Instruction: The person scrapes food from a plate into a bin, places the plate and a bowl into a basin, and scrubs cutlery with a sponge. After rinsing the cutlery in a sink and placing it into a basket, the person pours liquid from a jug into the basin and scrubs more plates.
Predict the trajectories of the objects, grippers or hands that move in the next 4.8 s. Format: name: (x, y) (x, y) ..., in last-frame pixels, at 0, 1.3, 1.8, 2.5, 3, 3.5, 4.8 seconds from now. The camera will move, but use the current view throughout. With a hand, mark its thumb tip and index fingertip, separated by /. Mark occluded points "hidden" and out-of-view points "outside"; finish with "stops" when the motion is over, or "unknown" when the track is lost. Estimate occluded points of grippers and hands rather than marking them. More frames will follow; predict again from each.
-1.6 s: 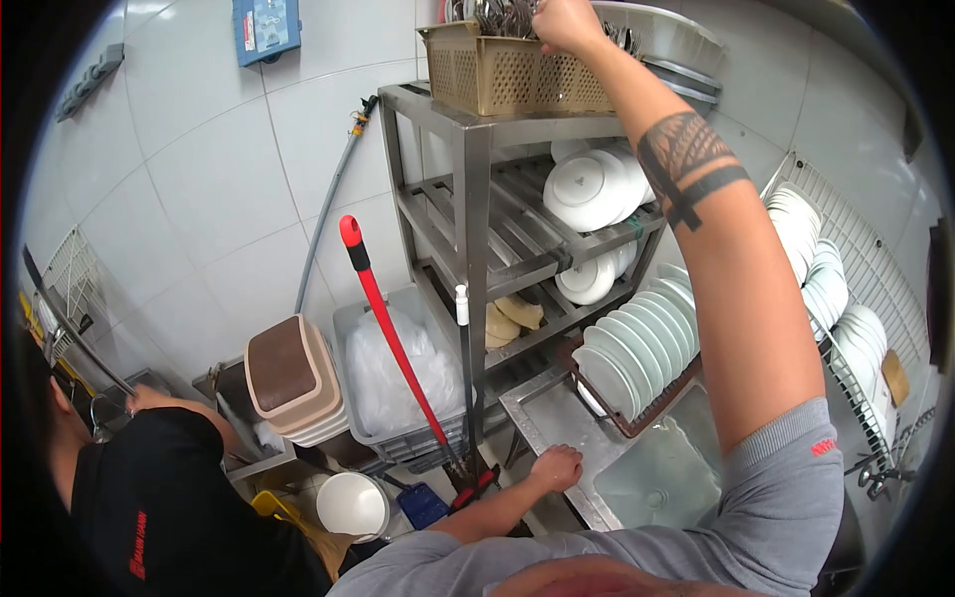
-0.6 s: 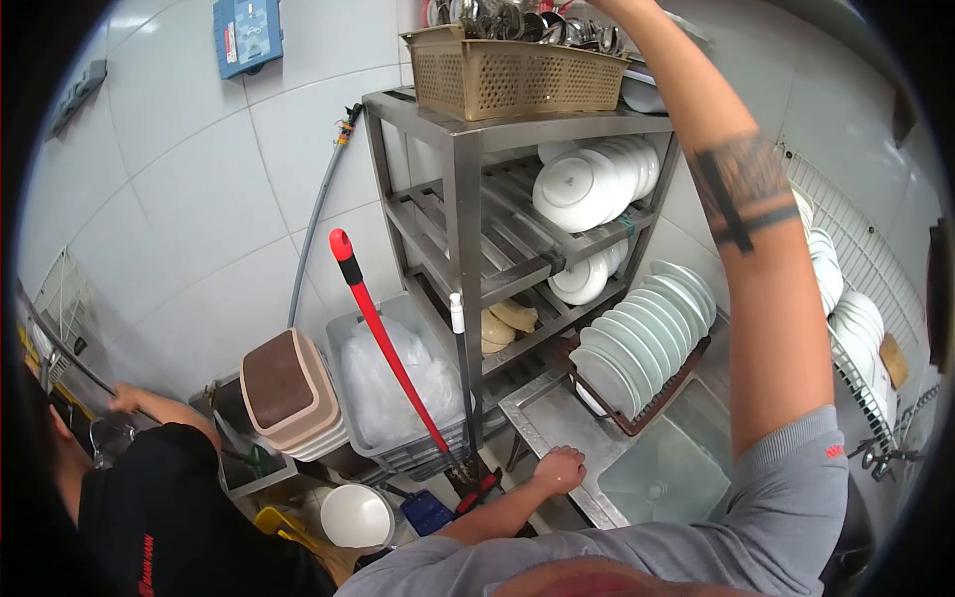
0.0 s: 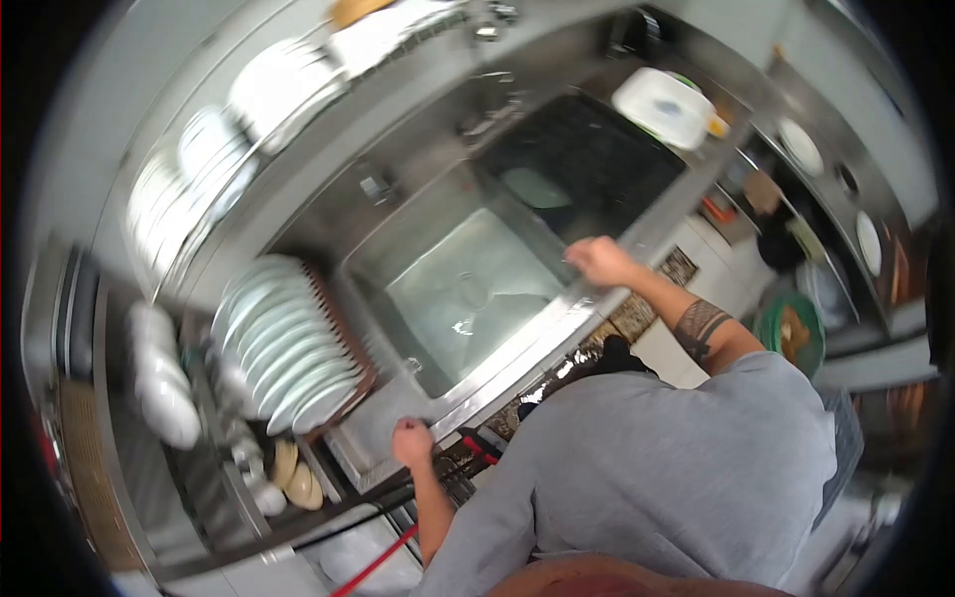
left hand: (413, 419)/(413, 421) (666, 137)/(667, 133) (717, 124)/(714, 115) (701, 133)/(692, 133) (708, 135)/(697, 129) (720, 178)/(710, 155) (722, 168)/(712, 153)
right hand: (575, 256)/(571, 255) (789, 192)/(787, 195) (807, 156)/(808, 165) (788, 125)/(784, 119) (762, 175)/(757, 174) (765, 260)/(763, 260) (732, 219)/(730, 220)

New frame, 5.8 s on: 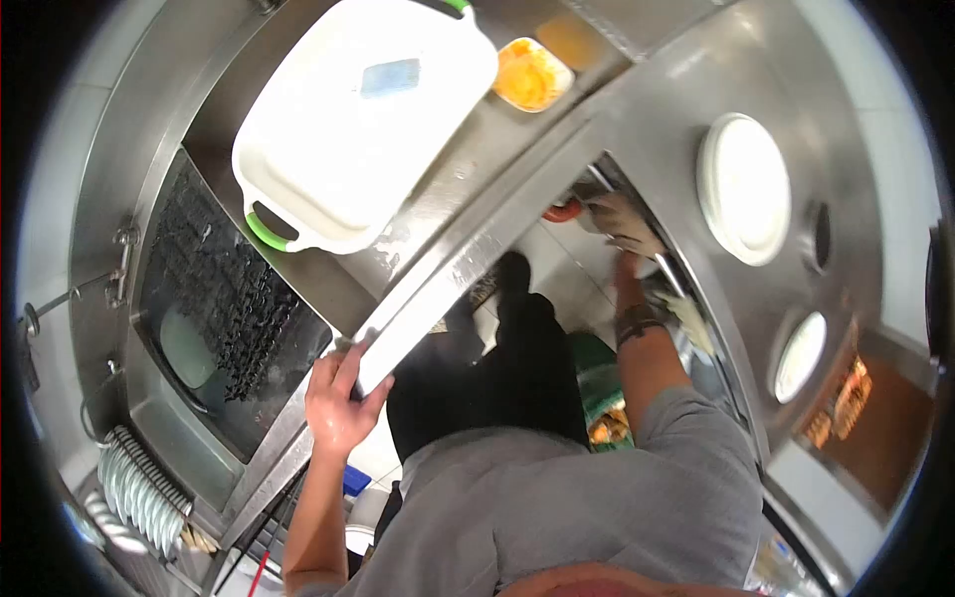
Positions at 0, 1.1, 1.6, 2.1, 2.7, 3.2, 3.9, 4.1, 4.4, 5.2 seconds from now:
translucent white plastic jug: hidden (608, 256) (601, 372) (606, 522) outside outside outside outside outside hidden
small white jug cap: hidden hidden (638, 333) (678, 542) hidden hidden hidden (311, 201) (312, 223) (240, 269)
left hand: (386, 377)/(366, 339) (396, 373)/(372, 340) (411, 390)/(420, 364) (603, 555)/(670, 509) unknown
right hand: (608, 237)/(609, 235) (639, 242)/(641, 240) (645, 347)/(633, 357) (668, 511)/(670, 480) outside unknown

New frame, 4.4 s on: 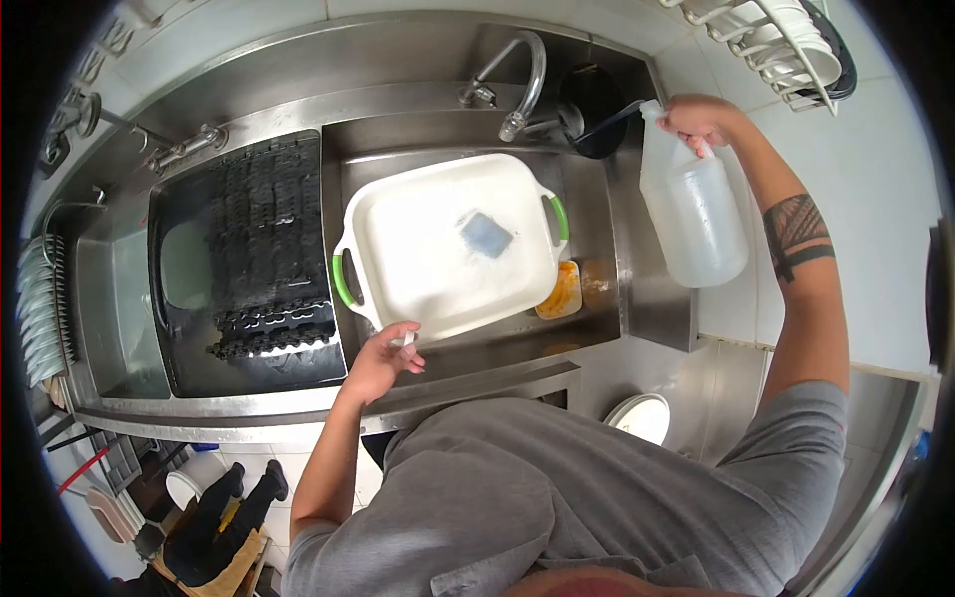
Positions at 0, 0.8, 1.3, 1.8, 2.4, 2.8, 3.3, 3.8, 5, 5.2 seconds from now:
translucent white plastic jug: (692, 206) (651, 270) (468, 539) (497, 536) (506, 543) (507, 538) (505, 547) (503, 548) hidden hidden
small white jug cap: (406, 340) (428, 413) (456, 488) hidden hidden hidden hidden (507, 554) hidden hidden
left hand: (416, 342)/(421, 329) (429, 424)/(437, 395) (470, 494)/(469, 487) (488, 516)/(487, 501) (513, 541)/(513, 529) (496, 535)/(495, 529) (505, 547)/(522, 541) (502, 557)/(518, 549) (484, 427)/(515, 400) (480, 426)/(512, 398)
right hand: (660, 117)/(678, 128) (756, 238)/(741, 246) (488, 516)/(495, 509) (479, 525)/(489, 519) (498, 536)/(507, 526) (488, 532)/(496, 525) (496, 539)/(503, 538) (494, 542)/(501, 536) (529, 423)/(526, 425) (526, 418)/(523, 418)

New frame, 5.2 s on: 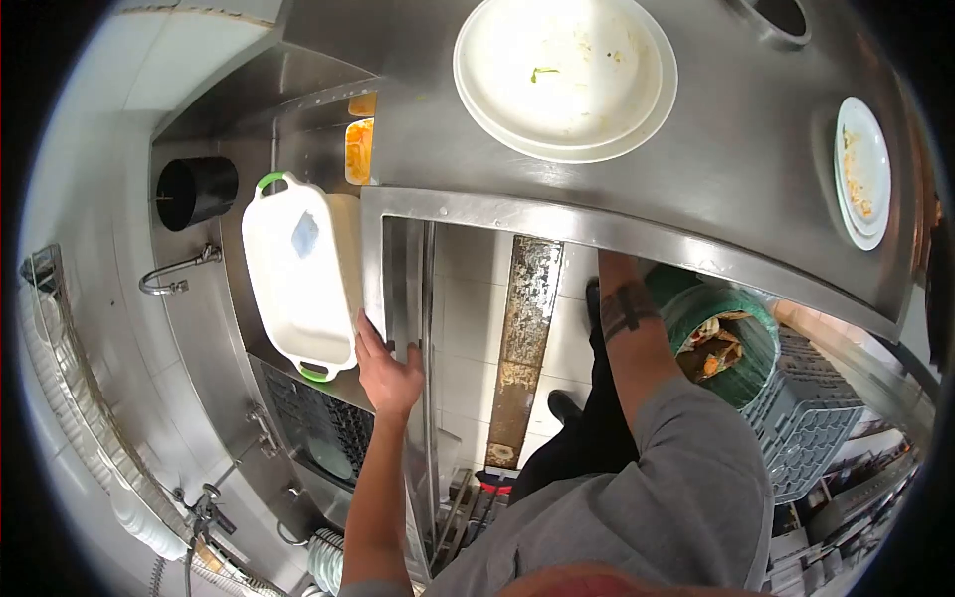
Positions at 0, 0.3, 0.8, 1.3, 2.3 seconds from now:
stack of large white plates: (564, 75) (564, 75) (564, 75) (565, 68) (278, 307)
stack of white plates with food scraps: (861, 173) (861, 173) (867, 175) (853, 166) (635, 126)
left hand: (408, 345)/(360, 308) (413, 347)/(363, 309) (416, 323)/(364, 298) (517, 107)/(508, 102) (279, 346)/(275, 331)
right hand: (597, 191)/(598, 195) (587, 195)/(586, 196) (883, 232)/(882, 238) (871, 205)/(868, 200) (707, 179)/(703, 107)

